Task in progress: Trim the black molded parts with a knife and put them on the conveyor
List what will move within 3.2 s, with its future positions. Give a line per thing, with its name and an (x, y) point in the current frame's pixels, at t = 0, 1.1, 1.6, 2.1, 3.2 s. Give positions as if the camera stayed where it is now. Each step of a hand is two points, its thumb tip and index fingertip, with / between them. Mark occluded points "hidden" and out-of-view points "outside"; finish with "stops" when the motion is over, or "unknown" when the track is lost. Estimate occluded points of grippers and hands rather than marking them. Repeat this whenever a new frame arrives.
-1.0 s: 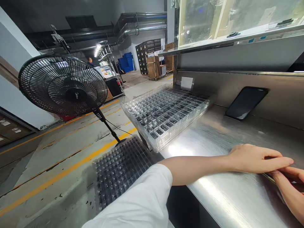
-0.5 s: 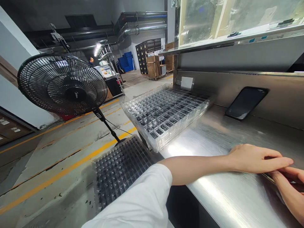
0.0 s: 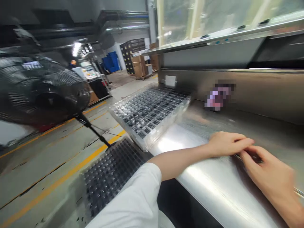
left hand: (251, 143)/(243, 149) (251, 141)/(238, 148) (253, 142)/(245, 151) (254, 141)/(245, 149) (253, 129)/(253, 144)
right hand: (240, 152)/(238, 150) (245, 152)/(239, 150) outside unknown

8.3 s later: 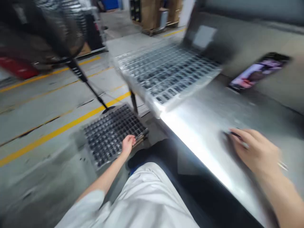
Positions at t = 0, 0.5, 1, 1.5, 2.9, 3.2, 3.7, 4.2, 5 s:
slim metal utility knife: hidden (263, 143) (250, 136) outside outside outside outside outside (295, 140)
small black molded part: hidden (265, 146) (290, 142) outside outside outside outside outside outside
left hand: (134, 135)/(135, 137) (221, 154)/(233, 152) (239, 137)/(238, 137) outside/(293, 129) outside outside outside outside outside

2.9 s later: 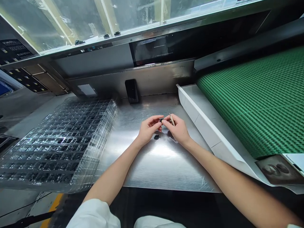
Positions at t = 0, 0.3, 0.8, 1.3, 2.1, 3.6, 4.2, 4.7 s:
slim metal utility knife: (172, 120) (170, 121) (169, 123) (171, 122) (161, 123) (163, 121) (164, 127) (161, 134)
small black molded part: (161, 120) (161, 121) (161, 120) (161, 121) (157, 119) (151, 119) hidden hidden
left hand: (163, 123)/(164, 118) (163, 122)/(163, 118) (162, 122)/(164, 118) (162, 122)/(165, 118) (157, 118)/(159, 116) (152, 119)/(157, 117) (144, 112)/(144, 114) (147, 113)/(144, 116)
right hand: (163, 120)/(164, 123) (164, 120)/(166, 127) (163, 121)/(168, 128) (163, 119)/(169, 128) (161, 122)/(163, 129) (161, 124)/(164, 125) (158, 128)/(160, 130) (158, 136)/(160, 136)

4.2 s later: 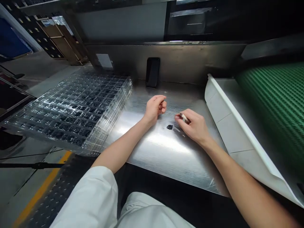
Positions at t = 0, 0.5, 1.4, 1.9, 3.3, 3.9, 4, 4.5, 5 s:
slim metal utility knife: (184, 118) (176, 124) (195, 112) (194, 115) (192, 116) (191, 115) (190, 116) (181, 114) (181, 113)
small black molded part: (170, 127) (172, 126) (181, 112) (180, 111) (182, 109) (180, 110) (177, 108) stops
left hand: (166, 96)/(164, 98) (167, 98)/(162, 101) (182, 111)/(182, 112) (181, 113)/(184, 112) (183, 109)/(186, 110) (185, 105)/(183, 109) (182, 103)/(181, 106) stops
right hand: (176, 118)/(177, 120) (172, 126)/(174, 126) (182, 110)/(184, 114) (183, 110)/(185, 117) (185, 110)/(183, 120) (183, 110)/(185, 121) (181, 112)/(184, 121) (180, 113)/(184, 122) (180, 113)/(186, 123)

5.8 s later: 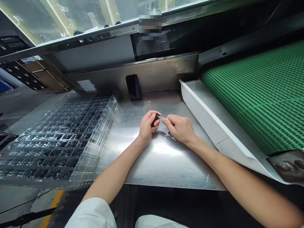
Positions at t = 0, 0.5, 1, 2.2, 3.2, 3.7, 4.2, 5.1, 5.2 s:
slim metal utility knife: (164, 118) (163, 116) (164, 120) (163, 122) (164, 118) (161, 119) (162, 119) (165, 112) (166, 112)
left hand: (158, 112)/(160, 116) (157, 111)/(159, 115) (163, 117)/(159, 119) (150, 120)/(147, 113) (82, 105)/(80, 105) (77, 110)/(74, 108) (76, 103)/(79, 100) (172, 112)/(171, 112) (170, 112)/(169, 112)
right hand: (163, 119)/(172, 127) (164, 117)/(174, 125) (163, 119)/(167, 126) (163, 121)/(167, 128) (164, 118)/(166, 122) (161, 120)/(166, 126) (163, 120)/(167, 126) (174, 111)/(165, 119) (169, 114)/(163, 120)

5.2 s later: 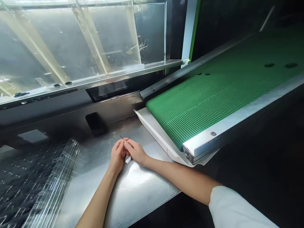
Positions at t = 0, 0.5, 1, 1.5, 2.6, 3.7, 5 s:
slim metal utility knife: (123, 140) (127, 144) (127, 148) (128, 147) stops
right hand: (125, 142)/(124, 148) (123, 146)/(126, 152) (119, 149)/(124, 150) (120, 149)/(125, 150) (122, 152)/(129, 153) (121, 152)/(126, 152) (121, 152)/(126, 152)

